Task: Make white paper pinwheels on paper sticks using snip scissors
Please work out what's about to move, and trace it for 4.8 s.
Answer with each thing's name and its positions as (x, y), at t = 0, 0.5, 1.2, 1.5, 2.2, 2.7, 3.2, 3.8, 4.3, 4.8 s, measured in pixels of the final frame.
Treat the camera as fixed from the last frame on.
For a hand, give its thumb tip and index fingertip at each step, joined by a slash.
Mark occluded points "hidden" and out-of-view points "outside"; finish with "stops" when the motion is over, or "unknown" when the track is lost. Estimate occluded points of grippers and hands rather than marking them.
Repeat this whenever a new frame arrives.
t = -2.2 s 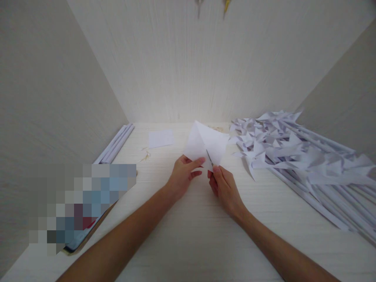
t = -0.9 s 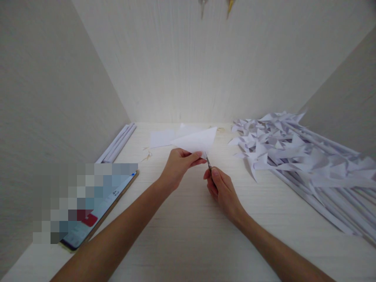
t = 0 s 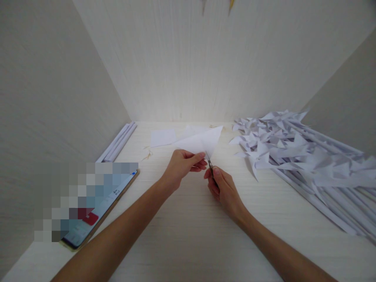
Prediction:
creased white paper square: (199, 143) (198, 143) (198, 143) (198, 143) (199, 143) (200, 143) (203, 148) (207, 151) (209, 151) (205, 151)
left hand: (207, 153)/(206, 163) (208, 154)/(206, 163) (207, 154)/(207, 163) (207, 155)/(206, 163) (208, 156)/(206, 164) (207, 157)/(207, 164) (210, 161)/(209, 169) (216, 166)/(212, 176) (217, 168)/(212, 176) (190, 149)/(179, 153)

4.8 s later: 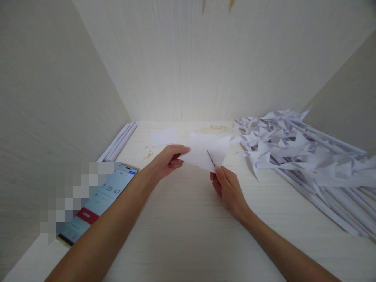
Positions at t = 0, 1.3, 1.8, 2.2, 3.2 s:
creased white paper square: (206, 150) (191, 134) (191, 135) (191, 135) (200, 140)
left hand: (191, 149)/(179, 153) (207, 151)/(206, 153) (208, 152)/(206, 152) (207, 152)/(207, 153) (213, 161)/(211, 156)

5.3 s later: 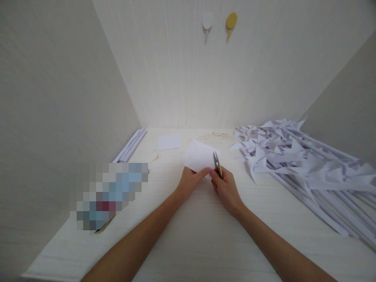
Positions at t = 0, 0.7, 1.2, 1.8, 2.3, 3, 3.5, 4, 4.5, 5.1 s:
creased white paper square: (201, 156) (194, 155) (196, 153) (185, 151) (182, 153) (183, 152) (183, 153) (188, 152) (201, 158) (203, 159)
snip scissors: hidden (217, 168) (219, 166) (211, 169) (202, 172) (203, 171) (203, 171) (216, 168) (235, 162) (240, 159)
left hand: (209, 168)/(208, 163) (202, 165)/(198, 157) (205, 165)/(201, 158) (196, 159)/(193, 157) (193, 157)/(188, 155) (194, 158)/(187, 151) (195, 158)/(188, 151) (200, 160)/(194, 154) (201, 162)/(199, 162) (210, 171)/(206, 161)

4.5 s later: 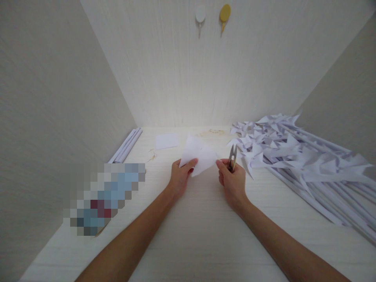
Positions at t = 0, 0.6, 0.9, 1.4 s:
creased white paper square: (198, 155) (200, 156) (190, 151) (192, 150)
snip scissors: (233, 158) (238, 155) (216, 163) (217, 162)
left hand: (198, 160)/(196, 159) (207, 168)/(203, 158) (201, 161)/(196, 154) (203, 163)/(199, 157)
right hand: (217, 160)/(220, 164) (223, 156)/(225, 159) (202, 171)/(204, 171) (203, 166)/(207, 172)

